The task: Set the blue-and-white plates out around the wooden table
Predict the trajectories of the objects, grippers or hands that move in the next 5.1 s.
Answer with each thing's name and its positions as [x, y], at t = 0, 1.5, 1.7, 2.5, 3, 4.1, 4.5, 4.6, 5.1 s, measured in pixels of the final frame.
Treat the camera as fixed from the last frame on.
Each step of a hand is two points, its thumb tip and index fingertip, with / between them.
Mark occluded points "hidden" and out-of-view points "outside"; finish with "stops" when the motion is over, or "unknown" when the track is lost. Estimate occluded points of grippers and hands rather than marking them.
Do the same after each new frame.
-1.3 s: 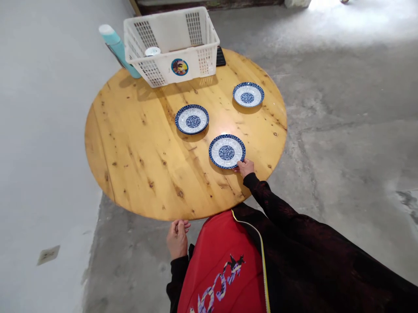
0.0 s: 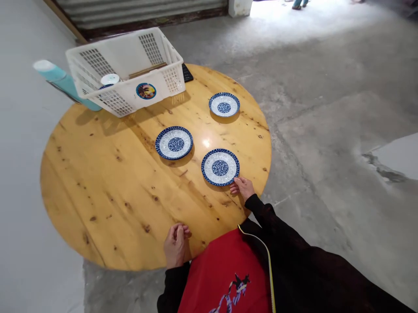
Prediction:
blue-and-white patterned plate: [174, 143] [173, 143] [171, 141] [142, 191] [137, 196] stops
left hand: [183, 225]/[183, 226] [158, 147]/[156, 150] [157, 146]/[154, 149] [121, 196]/[118, 198] [114, 198]/[114, 198] [109, 198]/[111, 199] [86, 234]/[91, 233] [90, 243]/[95, 242] [132, 264]/[135, 261]

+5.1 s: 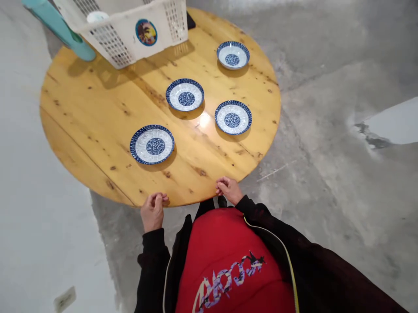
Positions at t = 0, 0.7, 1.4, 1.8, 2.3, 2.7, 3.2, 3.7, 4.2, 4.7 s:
left hand: [160, 196]/[162, 196] [167, 214]/[169, 214] [97, 202]/[104, 201] [117, 167]/[123, 165] [130, 151]/[134, 154] [136, 154]/[136, 158] [136, 156]/[135, 160] [137, 155]/[136, 160] [137, 156]/[135, 161] [139, 156]/[141, 161]
right hand: [217, 185]/[217, 184] [213, 200]/[211, 199] [165, 212]/[164, 213] [176, 175]/[175, 176] [167, 156]/[167, 159] [172, 159]/[170, 161] [172, 160]/[171, 163] [173, 161]/[172, 163] [166, 162]/[168, 168] [168, 163]/[169, 168]

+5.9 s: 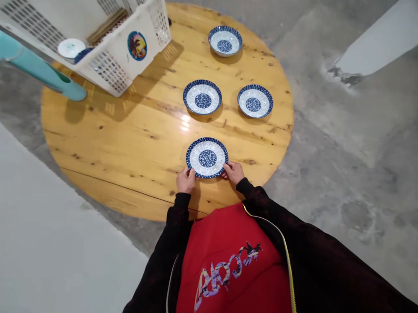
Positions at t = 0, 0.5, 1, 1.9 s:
right hand: [222, 164]/[224, 169] [239, 151]/[237, 159] [272, 152]/[268, 156] [222, 106]/[222, 107]

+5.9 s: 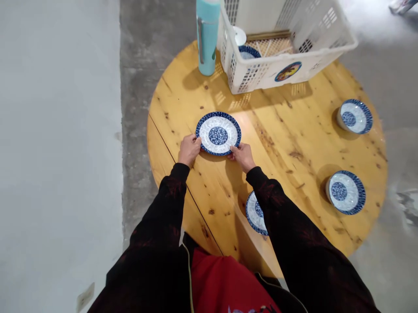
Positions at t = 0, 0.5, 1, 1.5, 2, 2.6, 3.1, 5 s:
right hand: [231, 147]/[231, 149] [229, 147]/[230, 148] [231, 145]/[231, 151] [304, 188]/[301, 185] [307, 267]/[304, 263] [286, 260]/[284, 260] [282, 250]/[278, 246] [282, 253]/[279, 252]

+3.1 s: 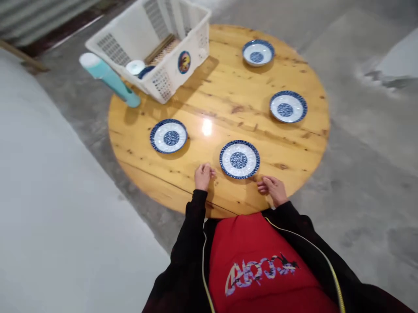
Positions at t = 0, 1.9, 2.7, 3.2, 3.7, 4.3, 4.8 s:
left hand: [207, 164]/[208, 168] [169, 151]/[174, 154] [214, 192]/[214, 193] [215, 190]/[214, 192] [237, 217]/[234, 212] [277, 231]/[276, 230] [354, 202]/[349, 202]
right hand: [261, 178]/[261, 179] [265, 181]/[267, 183] [268, 182]/[268, 185] [301, 190]/[295, 192] unknown

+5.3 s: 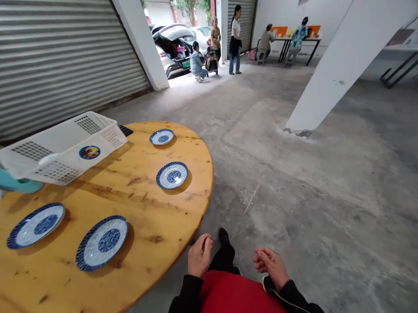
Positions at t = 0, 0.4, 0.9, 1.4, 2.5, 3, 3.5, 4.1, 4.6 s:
left hand: [209, 239]/[212, 238] [221, 192]/[224, 193] [229, 154]/[231, 157] [225, 136]/[226, 139] [195, 102]/[197, 104] [184, 100]/[186, 102] [162, 101]/[164, 102] [147, 109]/[149, 110] [133, 109]/[135, 111]
right hand: [256, 249]/[256, 252] [256, 206]/[257, 211] [250, 159]/[250, 164] [247, 136]/[248, 142] [206, 103]/[209, 107] [193, 101]/[196, 106] [174, 101]/[176, 106] [150, 108]/[154, 112] [130, 109]/[133, 113]

